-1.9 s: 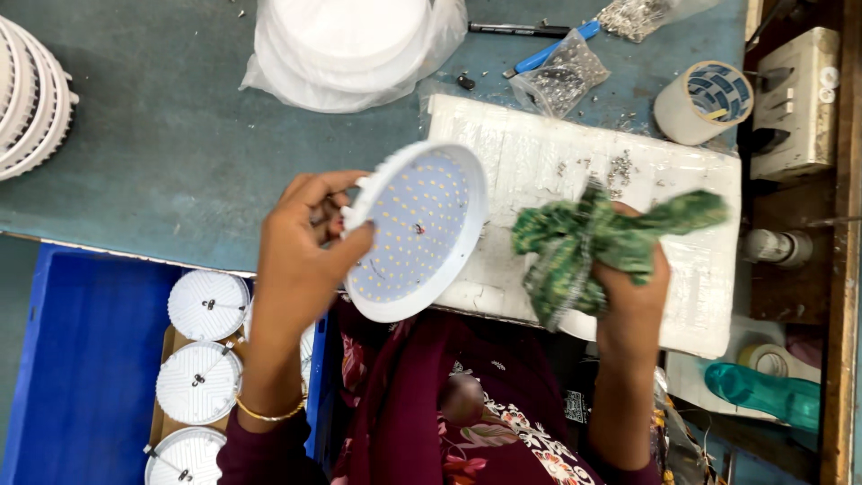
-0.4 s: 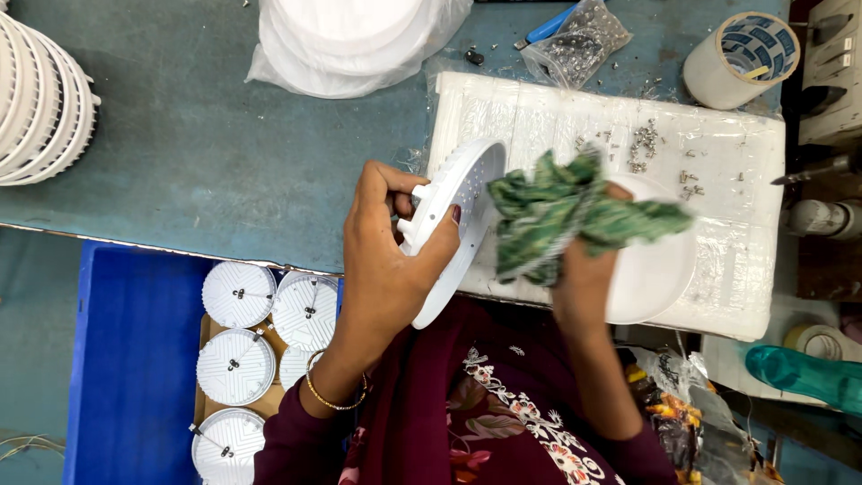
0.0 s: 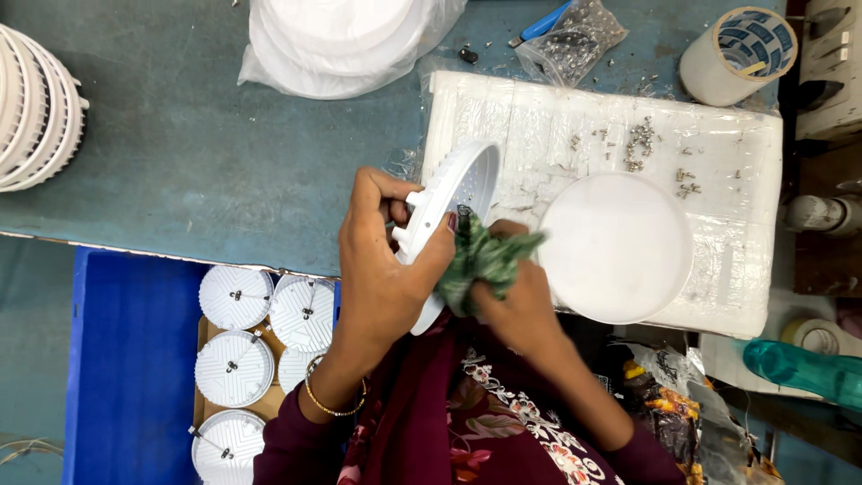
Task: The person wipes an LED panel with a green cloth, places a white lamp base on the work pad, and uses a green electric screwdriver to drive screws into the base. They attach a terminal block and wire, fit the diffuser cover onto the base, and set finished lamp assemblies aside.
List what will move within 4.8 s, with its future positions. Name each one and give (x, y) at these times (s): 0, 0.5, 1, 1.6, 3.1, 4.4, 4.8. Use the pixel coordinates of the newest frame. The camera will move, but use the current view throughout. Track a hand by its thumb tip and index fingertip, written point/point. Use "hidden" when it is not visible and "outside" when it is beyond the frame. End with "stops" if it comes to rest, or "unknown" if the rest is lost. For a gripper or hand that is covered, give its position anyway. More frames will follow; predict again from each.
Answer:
white round LED lamp housing: (451, 222) (420, 244) (437, 262) (433, 267) (433, 255) stops
green patterned cloth: (482, 259) (544, 293) (531, 73) (357, 105) stops
left hand: (445, 220)/(409, 197) (394, 237)/(368, 214) (415, 300)/(384, 263) (407, 296)/(383, 252) (406, 271)/(379, 232) (410, 273)/(381, 234) (407, 276)/(378, 239)
right hand: (482, 284)/(487, 245) (567, 267)/(530, 230) (557, 62)/(528, 56) (629, 200)/(628, 158) (717, 161)/(721, 153) (788, 133)/(784, 125) (789, 129)/(791, 112)

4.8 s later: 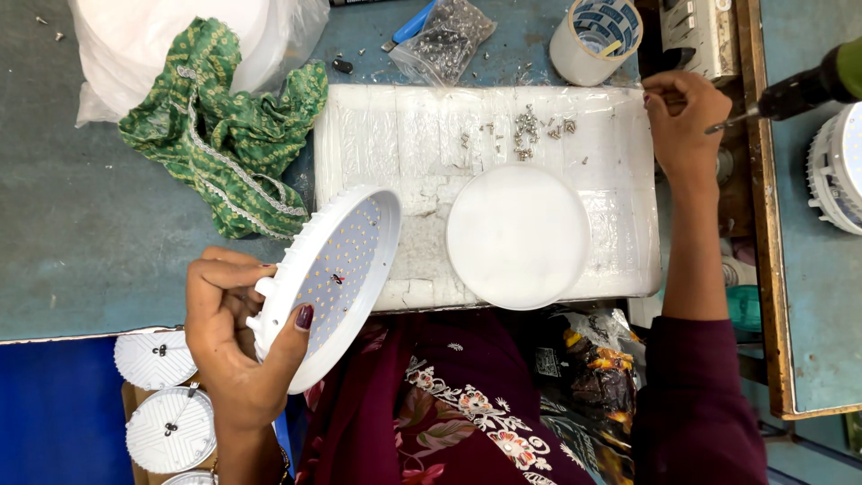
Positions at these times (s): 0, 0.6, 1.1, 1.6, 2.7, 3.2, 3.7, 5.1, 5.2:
left hand: (303, 311)/(263, 279) (305, 309)/(262, 282) (308, 310)/(263, 282) (304, 310)/(262, 282) (302, 308)/(263, 279) (312, 306)/(268, 277) (313, 303)/(276, 274) (323, 296)/(285, 263) (322, 290)/(286, 257)
right hand: (652, 98)/(650, 82) (649, 94)/(651, 79) (652, 99)/(648, 98) (654, 105)/(649, 96) (651, 112)/(650, 98) (651, 121)/(641, 106) (653, 114)/(648, 97) (655, 122)/(651, 104) (646, 167)/(647, 144)

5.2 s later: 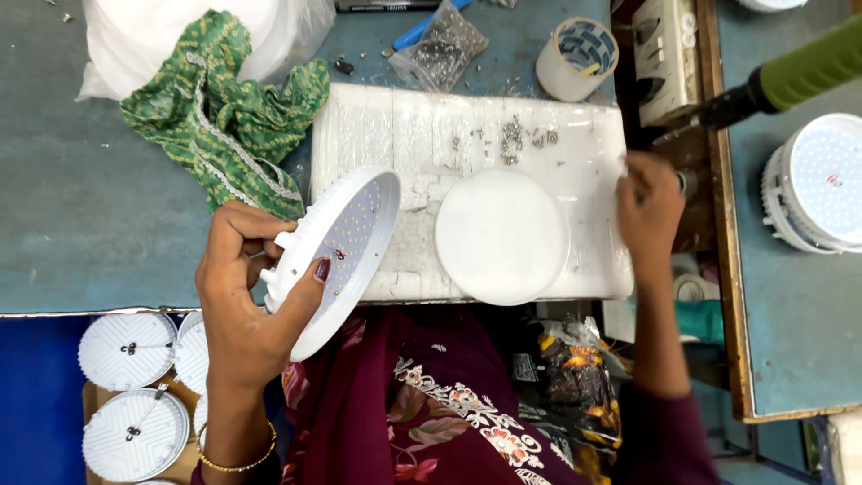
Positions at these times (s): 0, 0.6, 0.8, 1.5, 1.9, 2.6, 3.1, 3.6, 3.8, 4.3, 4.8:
white round LED lamp housing: (335, 259) (334, 251) (356, 242) (441, 223) (475, 236) (479, 240) (485, 259) (483, 255) (440, 241) (413, 246) (436, 267)
white round diffuser cover: (501, 237) (505, 227) (524, 242) (481, 326) (481, 311) (483, 264) (491, 277) (458, 256) (448, 249) (421, 256) hidden
left hand: (319, 265)/(286, 231) (305, 251)/(275, 216) (319, 241)/(293, 200) (428, 251)/(422, 205) (488, 272)/(481, 208) (483, 313)/(494, 212) (490, 289)/(507, 229) (464, 284)/(449, 239) (394, 245)/(379, 215) (389, 271)/(369, 233) (442, 308)/(459, 251)
right hand: (621, 178)/(622, 157) (539, 293)/(540, 285) (577, 277)/(579, 271) (557, 332)/(564, 335) (548, 320)/(547, 321) (514, 260)/(528, 252) (520, 265)/(539, 267) (516, 264)/(547, 237) (500, 269)/(495, 242) (537, 172)/(521, 164) (513, 144)/(512, 135)

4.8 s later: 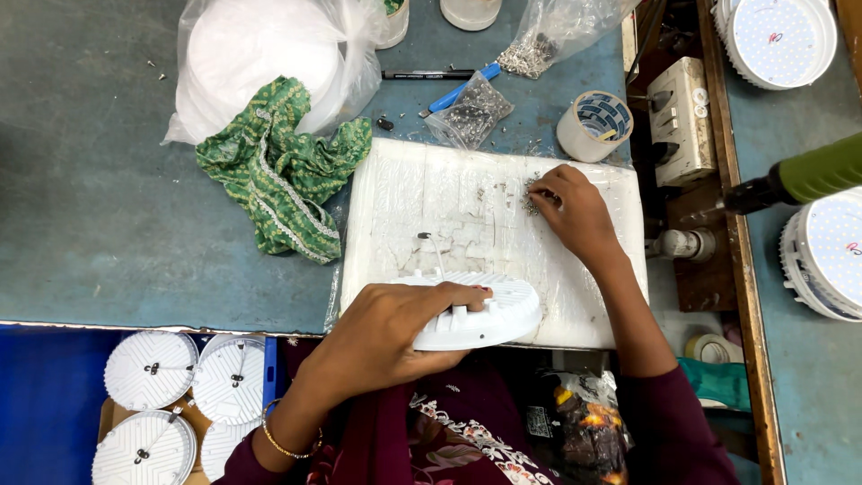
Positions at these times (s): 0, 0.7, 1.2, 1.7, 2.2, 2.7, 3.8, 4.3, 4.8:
white round LED lamp housing: (458, 313) (474, 318) (477, 314) (480, 311) (468, 307) (469, 311) (471, 311) (472, 309) (468, 302)
green electric screwdriver: (801, 179) (801, 179) (801, 179) (801, 179) (768, 184) (681, 322) (657, 315) (685, 314) (659, 324)
small silver screw: hidden (507, 332) (510, 323) (513, 322) (505, 318) (507, 319) (508, 319) (524, 317) (514, 307)
left hand: (461, 352)/(481, 298) (474, 350)/(487, 300) (483, 341)/(494, 292) (486, 339)/(496, 294) (482, 334)/(491, 290) (480, 336)/(491, 292) (484, 338)/(498, 288) (502, 335)/(501, 291) (495, 329)/(493, 281)
right hand: (534, 199)/(534, 191) (516, 336)/(507, 326) (526, 332)/(518, 319) (558, 304)/(554, 280) (824, 130)/(810, 122) (786, 334)/(765, 329) (775, 295)/(729, 299) (795, 312)/(735, 279) (754, 307)/(700, 286)

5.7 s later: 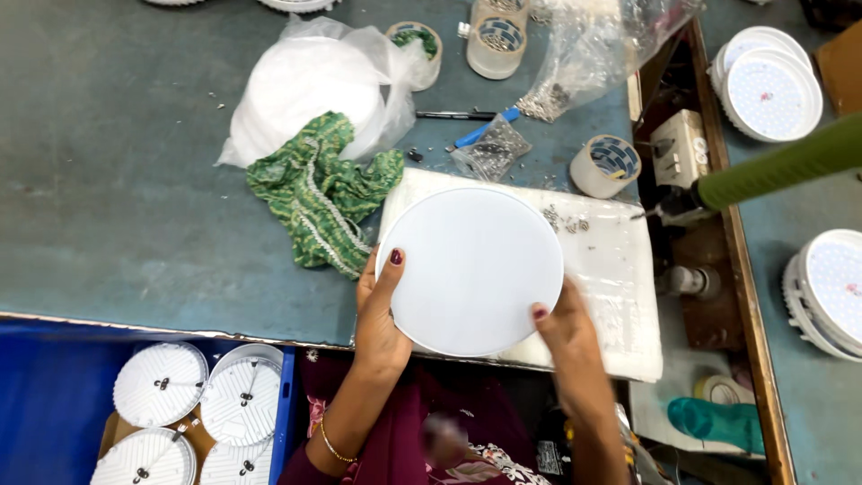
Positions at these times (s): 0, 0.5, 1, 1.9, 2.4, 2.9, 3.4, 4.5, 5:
white round LED lamp housing: (469, 272) (493, 311) (482, 313) (496, 346) (494, 348) (491, 347) (510, 346) (514, 335) (512, 335)
white round diffuser cover: (469, 272) (492, 332) (482, 331) hidden hidden hidden hidden hidden hidden
green electric screwdriver: (768, 170) (768, 170) (768, 170) (768, 170) (768, 170) (768, 170) (768, 170) (738, 344) (706, 339)
small silver screw: hidden hidden hidden hidden hidden (531, 377) (546, 360) (549, 344) (551, 344)
left hand: (396, 258)/(406, 238) (448, 320)/(461, 274) (415, 309)/(436, 287) (487, 380)/(508, 332) (486, 383)/(508, 336) (495, 382)/(509, 335) (517, 373)/(522, 333) (528, 355)/(529, 322) (533, 354)/(528, 321)
right hand: (544, 306)/(571, 276) (544, 346)/(547, 297) (535, 349)/(538, 308) (567, 313)/(543, 291) (546, 219)/(546, 210) (555, 384)/(541, 371) (560, 372)/(556, 359) outside/(825, 322) (832, 293)/(806, 306)

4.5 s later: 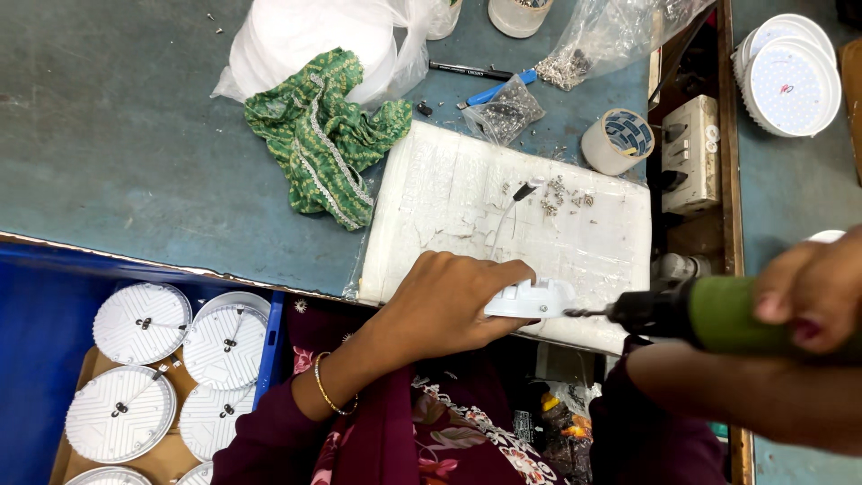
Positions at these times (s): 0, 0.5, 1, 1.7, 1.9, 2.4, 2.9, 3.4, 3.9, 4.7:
white round LED lamp housing: (509, 296) (507, 296) (509, 299) (459, 244) (462, 244) (467, 245) (493, 248) stops
green electric screwdriver: (741, 314) (717, 302) (693, 323) (782, 274) (773, 250) (740, 188) (740, 188) (740, 188) (714, 202) (582, 184)
left hand: (521, 317)/(525, 285) (526, 317)/(525, 284) (528, 322)/(527, 286) (484, 292)/(502, 265) (491, 318)/(504, 279) (413, 300)/(468, 191) (486, 317)/(468, 220) (486, 318)/(506, 257) (485, 319)/(505, 272) (487, 320)/(507, 273)
right hand: outside/(817, 308) (834, 277)/(805, 289) (781, 293)/(776, 302) (842, 251)/(860, 239) (828, 257)/(848, 245) (566, 258)/(576, 225) (509, 260)/(511, 248) (504, 298)/(498, 275) (784, 205)/(789, 196) (591, 209)/(610, 206)

